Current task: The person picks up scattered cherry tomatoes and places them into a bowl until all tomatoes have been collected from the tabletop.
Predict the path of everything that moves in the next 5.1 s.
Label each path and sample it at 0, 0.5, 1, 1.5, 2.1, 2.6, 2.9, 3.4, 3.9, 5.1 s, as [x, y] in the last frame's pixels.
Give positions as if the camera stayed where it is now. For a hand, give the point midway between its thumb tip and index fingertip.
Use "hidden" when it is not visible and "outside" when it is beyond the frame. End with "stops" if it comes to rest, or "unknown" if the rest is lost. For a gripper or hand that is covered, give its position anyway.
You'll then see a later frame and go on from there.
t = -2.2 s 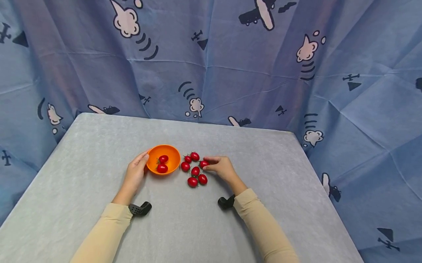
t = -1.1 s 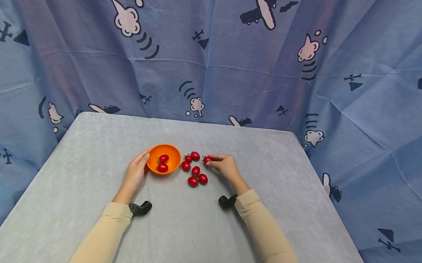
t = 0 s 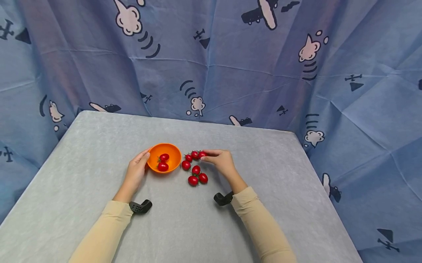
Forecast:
red cherry tomato: [202, 156] [196, 154] [191, 154] [185, 154] [179, 153] [173, 154] [170, 154] [165, 155] [161, 157] [156, 161]
right hand: [209, 154] [203, 153] [198, 153] [191, 153] [185, 152] [179, 153] [176, 153] [171, 154] [168, 156] [163, 159]

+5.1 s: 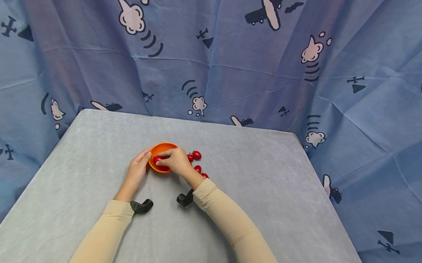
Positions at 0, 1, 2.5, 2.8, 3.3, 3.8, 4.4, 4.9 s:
right hand: [164, 159] [164, 158] [203, 160] [209, 162] [215, 168] [215, 173] [212, 176] [210, 176]

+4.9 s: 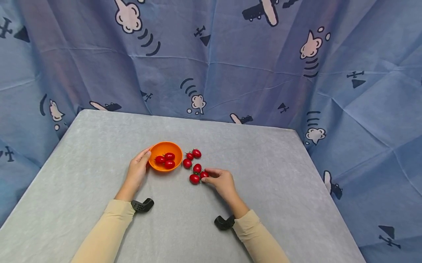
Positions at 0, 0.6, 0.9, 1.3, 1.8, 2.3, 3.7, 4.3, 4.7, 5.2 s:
red cherry tomato: [204, 176] [205, 175] [206, 173] [203, 168] [196, 162] [189, 156] [171, 149] [165, 149] [163, 150] [161, 151]
right hand: [210, 174] [211, 174] [212, 172] [209, 166] [202, 160] [194, 155] [178, 148] [171, 147] [169, 149] [167, 149]

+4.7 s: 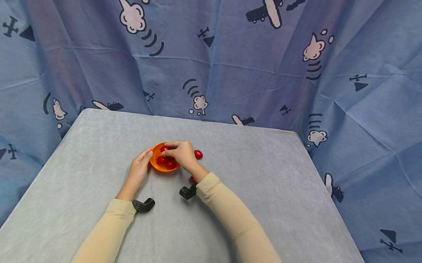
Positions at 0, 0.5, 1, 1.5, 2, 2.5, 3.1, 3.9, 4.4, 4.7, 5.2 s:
right hand: [171, 149] [169, 150] [169, 150] [170, 150] [186, 148] [201, 157] [207, 166] [202, 175] [200, 179] stops

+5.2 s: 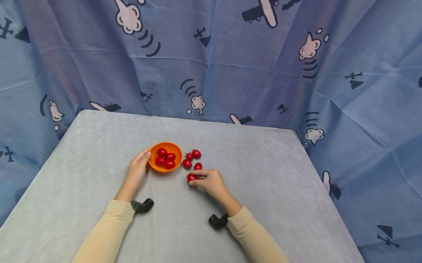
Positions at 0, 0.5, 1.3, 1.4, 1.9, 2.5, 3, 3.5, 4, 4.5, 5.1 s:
red cherry tomato: [191, 178] [183, 169] [171, 158] [170, 158] [165, 157] [161, 160] stops
right hand: [196, 178] [189, 169] [178, 157] [176, 156] [171, 156] [169, 158] [167, 160] [167, 162] [167, 162] [180, 158] [197, 159]

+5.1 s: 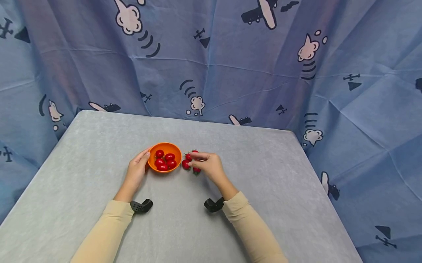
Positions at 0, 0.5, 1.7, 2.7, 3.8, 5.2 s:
red cherry tomato: [196, 169] [196, 169] [197, 168] [197, 168] [198, 163] [178, 153]
right hand: [197, 159] [203, 162] [203, 168] [202, 167] [203, 161] [183, 152]

